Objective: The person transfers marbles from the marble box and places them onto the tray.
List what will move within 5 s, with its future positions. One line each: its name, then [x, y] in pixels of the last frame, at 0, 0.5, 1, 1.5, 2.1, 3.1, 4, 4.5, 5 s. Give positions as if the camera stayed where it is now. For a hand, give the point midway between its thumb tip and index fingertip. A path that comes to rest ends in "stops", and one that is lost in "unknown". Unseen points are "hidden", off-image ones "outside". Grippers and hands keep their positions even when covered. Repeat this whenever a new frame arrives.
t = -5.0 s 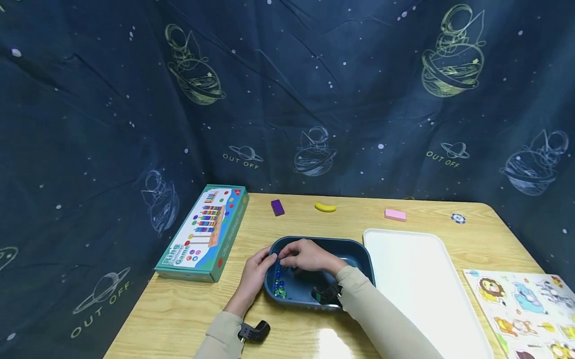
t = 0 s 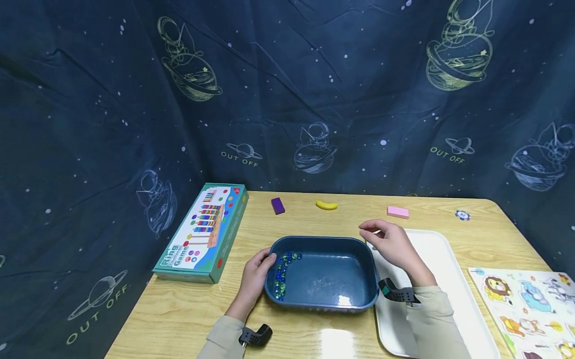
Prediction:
blue glass marble: hidden hidden hidden hidden hidden [283, 280] [370, 231] [388, 241] [387, 243]
right hand: [350, 230] [302, 252] [274, 259] [273, 272] [272, 291] [274, 276] [361, 230] [379, 240] [378, 240]

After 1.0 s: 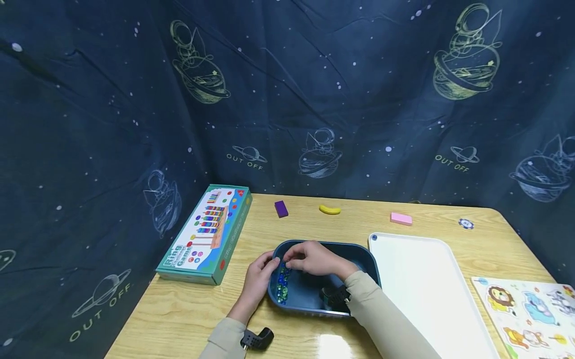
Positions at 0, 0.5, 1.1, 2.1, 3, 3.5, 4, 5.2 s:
blue glass marble: hidden hidden hidden [288, 284] [375, 237] [392, 247] [391, 249] [394, 240]
right hand: [278, 262] [276, 275] [275, 294] [278, 279] [365, 235] [382, 246] [382, 246] [315, 254]

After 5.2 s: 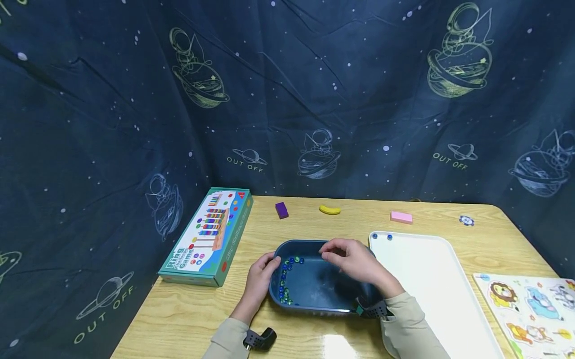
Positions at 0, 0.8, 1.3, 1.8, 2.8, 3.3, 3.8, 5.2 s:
blue glass marble: hidden hidden hidden hidden [288, 274] [334, 247] [385, 237] hidden
right hand: [314, 253] [286, 262] [281, 275] [280, 298] [283, 272] [325, 248] [372, 239] [387, 235]

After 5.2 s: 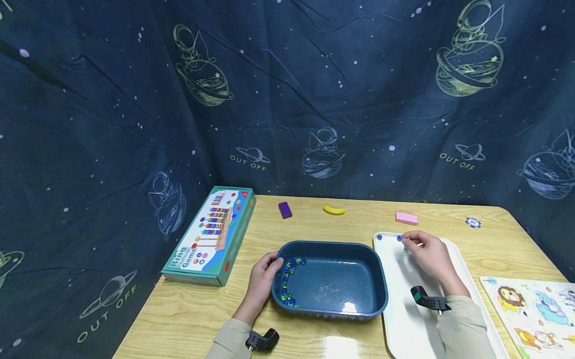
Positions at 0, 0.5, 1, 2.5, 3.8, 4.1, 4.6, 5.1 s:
green glass marble: hidden hidden hidden hidden [351, 247] [382, 244] [401, 250] [401, 253]
right hand: [393, 236] [321, 254] [284, 263] [286, 304] [345, 244] [376, 241] [392, 250] [392, 249]

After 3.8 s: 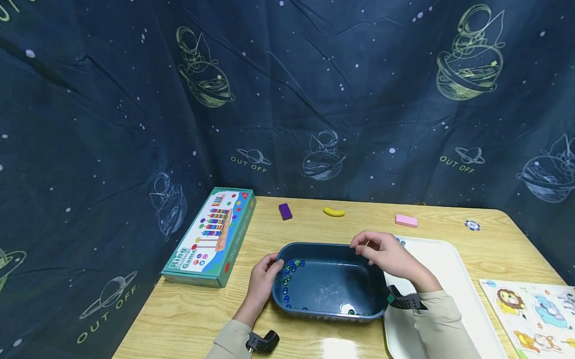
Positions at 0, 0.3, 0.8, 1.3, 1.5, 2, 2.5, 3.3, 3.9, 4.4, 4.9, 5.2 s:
green glass marble: [356, 248] [386, 245] [403, 252] [404, 254] [403, 255] [375, 243] stops
right hand: [346, 246] [376, 243] [392, 252] [392, 251] [392, 251] [390, 238] [325, 250] [283, 274] [280, 302] [278, 300] [283, 306] [281, 296]

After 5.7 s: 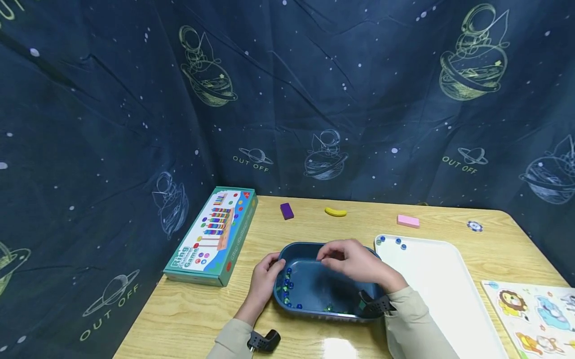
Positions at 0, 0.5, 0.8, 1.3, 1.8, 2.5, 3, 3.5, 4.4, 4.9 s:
green glass marble: [321, 260] [394, 244] [416, 247] [415, 255] [404, 242] stops
right hand: [311, 260] [382, 245] [403, 247] [405, 254] [406, 242] [316, 250] [285, 270] [282, 289] [284, 304] [286, 303]

